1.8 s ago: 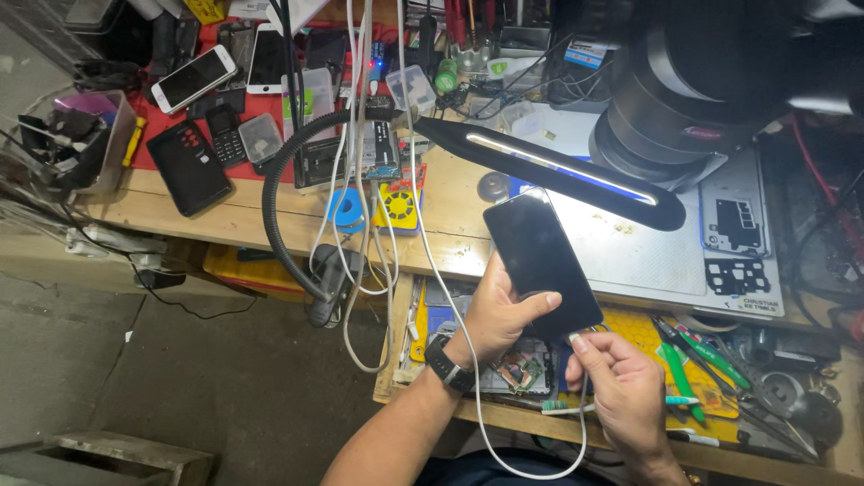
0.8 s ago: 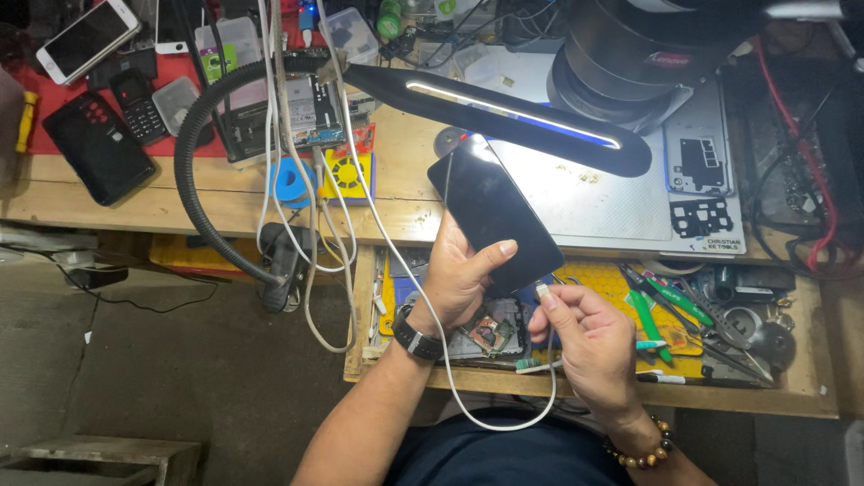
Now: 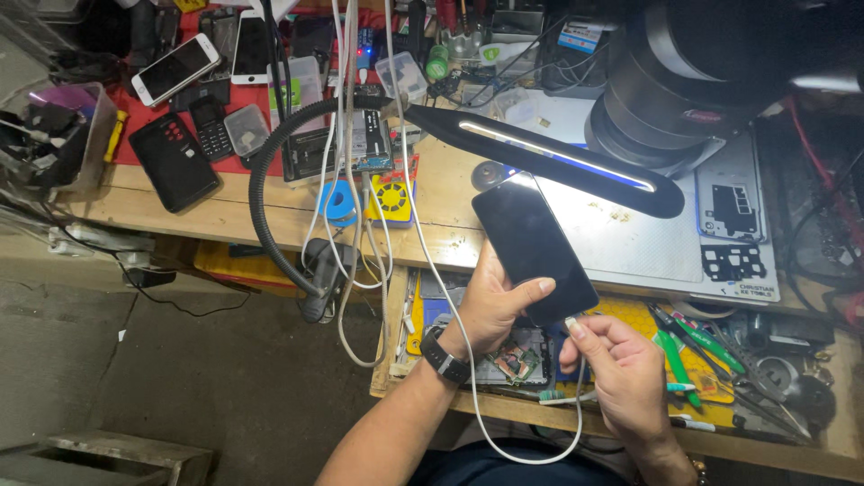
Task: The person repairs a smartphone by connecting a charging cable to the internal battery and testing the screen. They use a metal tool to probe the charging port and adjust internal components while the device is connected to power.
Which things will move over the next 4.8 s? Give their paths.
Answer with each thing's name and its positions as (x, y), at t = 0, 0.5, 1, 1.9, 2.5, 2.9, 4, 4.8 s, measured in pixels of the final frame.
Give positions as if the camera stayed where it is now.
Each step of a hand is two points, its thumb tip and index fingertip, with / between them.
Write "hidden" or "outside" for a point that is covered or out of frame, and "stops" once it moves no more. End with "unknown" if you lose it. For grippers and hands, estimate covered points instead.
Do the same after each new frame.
black smartphone with open back: (535, 248) (570, 245) (594, 244) (606, 253) (605, 255) (604, 256) (591, 245) (574, 252)
white charging cable: (454, 308) (475, 301) (501, 292) stops
left hand: (549, 283)/(527, 219) (585, 276)/(565, 217) (607, 269)/(592, 220) (617, 275)/(601, 229) (616, 277)/(600, 232) (617, 279)/(601, 234) (602, 267)/(593, 226) (581, 258)/(580, 234)
right hand: (574, 330)/(566, 328) (605, 328)/(600, 311) (657, 310)/(661, 302) (780, 319)/(790, 307) (794, 324)/(806, 311) (787, 325)/(798, 311) (624, 287)/(622, 270) (595, 292)/(593, 278)

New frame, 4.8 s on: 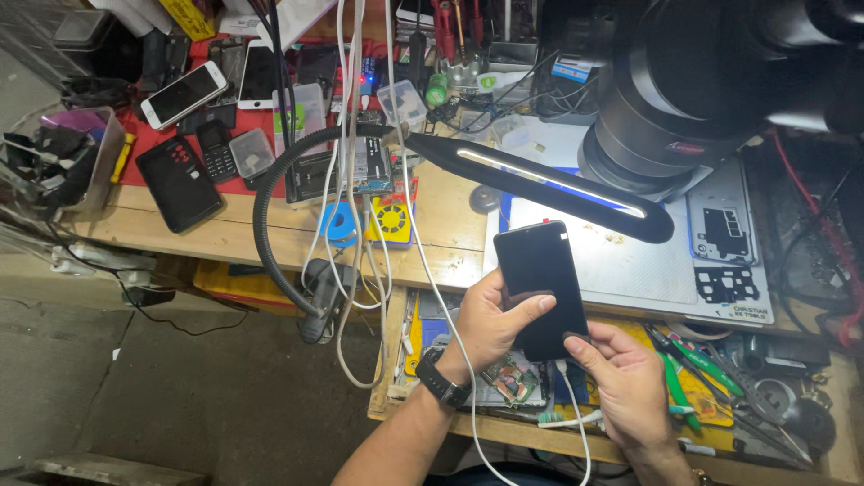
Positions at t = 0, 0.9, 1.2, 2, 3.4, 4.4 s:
black smartphone with open back: (541, 290) (545, 293) (543, 285) (530, 274) (498, 225) (469, 244)
white charging cable: (452, 324) (454, 333) (453, 331) (452, 327) (351, 364) (351, 364)
curved metal tweezers: hidden hidden hidden hidden (607, 329) (581, 345)
left hand: (549, 302)/(547, 266) (550, 300)/(551, 278) (557, 313)/(540, 260) (544, 297)/(522, 249) (513, 247)/(497, 205) (472, 252)/(471, 218)
right hand: (575, 345)/(572, 323) (576, 361)/(572, 338) (580, 357)/(575, 339) (567, 358)/(565, 347) (625, 346)/(623, 336) (574, 344)/(586, 329)

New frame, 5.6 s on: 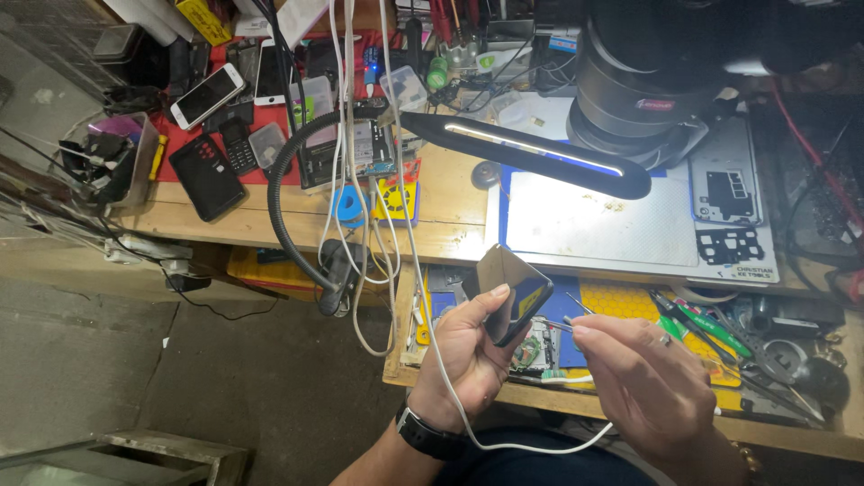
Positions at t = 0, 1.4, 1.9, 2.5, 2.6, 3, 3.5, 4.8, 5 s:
black smartphone with open back: (513, 292) (506, 309) (499, 309) (500, 312) (502, 313) (506, 313) (517, 313) (519, 309) (519, 305)
curved metal tweezers: (578, 331) (591, 346) (576, 326) (568, 319) stops
left hand: (494, 289)/(506, 288) (495, 305)/(506, 298) (491, 304)/(501, 301) (490, 307)/(502, 304) (492, 309)/(505, 306) (497, 307)/(509, 304) (502, 307)/(513, 303) (506, 303)/(514, 303) (507, 301)/(515, 300)
right hand: (576, 343)/(585, 328) (590, 362)/(603, 345) (582, 343)/(587, 331) (575, 340)/(571, 325) (576, 335)/(572, 323) (578, 335)/(578, 322) (577, 334)/(576, 321) (574, 325)/(572, 313) (573, 328)/(571, 315)

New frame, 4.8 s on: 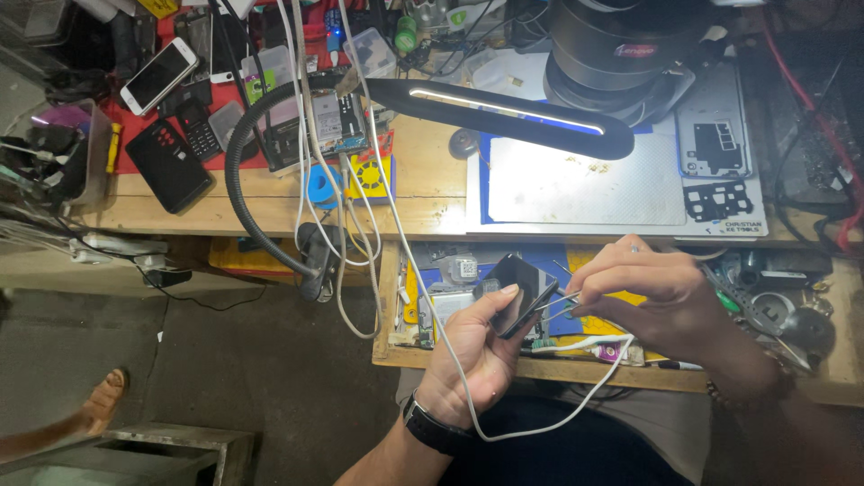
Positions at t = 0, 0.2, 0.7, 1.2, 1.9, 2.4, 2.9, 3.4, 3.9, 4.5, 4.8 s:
black smartphone with open back: (520, 294) (519, 290) (520, 286) (517, 286) (514, 281) (542, 303) (541, 272) (520, 211) (499, 168) (465, 160) (453, 160)
curved metal tweezers: (575, 300) (576, 298) (579, 299) (579, 295) (575, 298) (619, 296) (609, 286) (619, 190) (569, 157) (556, 84) (515, 83)
left hand: (505, 289)/(514, 288) (506, 287)/(514, 285) (505, 282)/(511, 279) (502, 283)/(510, 281) (498, 276)/(507, 272) (528, 295)/(540, 292) (520, 257)/(545, 265) (482, 234)/(455, 210) (505, 164)/(500, 153) (476, 155)/(497, 159) (458, 156)/(481, 161)
right hand: (580, 311)/(578, 299) (579, 314)/(576, 300) (583, 311)/(584, 300) (583, 308)/(584, 294) (578, 310)/(579, 297) (585, 317)/(563, 280) (566, 280)/(545, 259) (540, 207)/(537, 199) (510, 164)/(510, 166) (551, 104)/(550, 69) (517, 102)/(520, 68)

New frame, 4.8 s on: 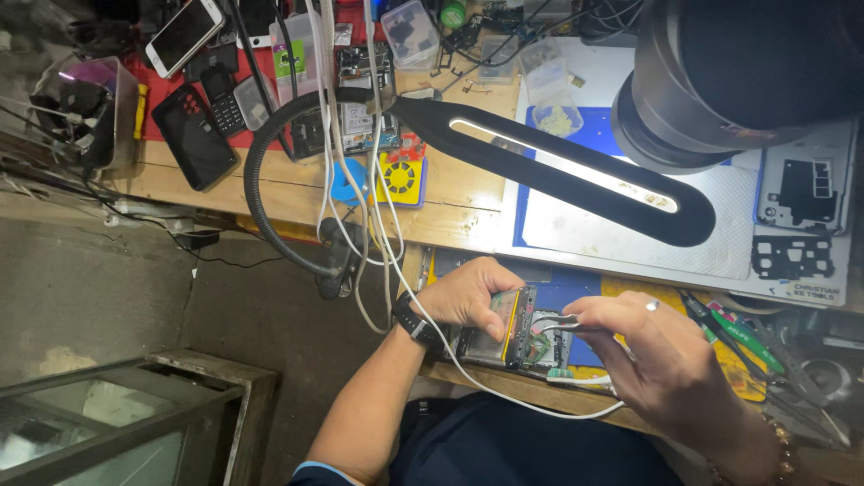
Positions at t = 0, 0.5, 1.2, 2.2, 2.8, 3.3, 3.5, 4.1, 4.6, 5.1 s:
black smartphone with open back: (495, 328) (472, 320) (471, 324) (471, 313) (471, 313) (471, 310) (471, 311) (470, 318) stops
curved metal tweezers: (578, 321) (549, 312) (543, 306) (539, 292) (540, 298) (539, 290) (539, 290) (539, 305) (538, 300) (530, 297)
left hand: (502, 343)/(526, 318) (473, 328)/(508, 314) (468, 331)/(511, 320) (471, 312)/(512, 307) (470, 316)/(508, 311) (472, 314)/(511, 307) (470, 315)/(515, 305) (469, 322)/(504, 315) (468, 327)/(507, 313) (471, 331)/(506, 319)
right hand: (577, 337)/(586, 314) (551, 324)/(556, 303) (541, 315)/(540, 303) (535, 303)/(528, 286) (545, 312)/(531, 296) (542, 306)/(533, 289) (538, 305)/(534, 288) (537, 317)/(527, 304) (538, 324)/(533, 302) (532, 322)/(526, 299)

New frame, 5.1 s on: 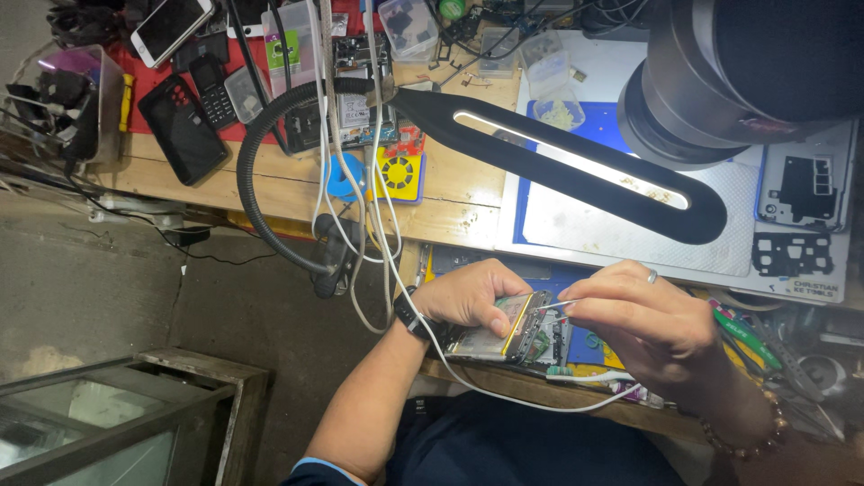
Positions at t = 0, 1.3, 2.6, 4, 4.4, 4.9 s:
black smartphone with open back: (499, 329) (502, 335) (513, 343) (509, 335) (502, 340) (500, 343)
curved metal tweezers: (574, 306) (595, 319) (608, 327) (720, 278) (718, 290) (624, 357)
left hand: (507, 339)/(535, 324) (519, 348)/(537, 330) (532, 359)/(544, 338) (528, 346)/(540, 328) (523, 349)/(539, 328) (522, 353)/(530, 334)
right hand: (576, 331)/(571, 309) (602, 342)/(594, 325) (611, 346)/(606, 331) (714, 295)/(674, 262) (737, 310)/(668, 274) (634, 381)/(615, 362)

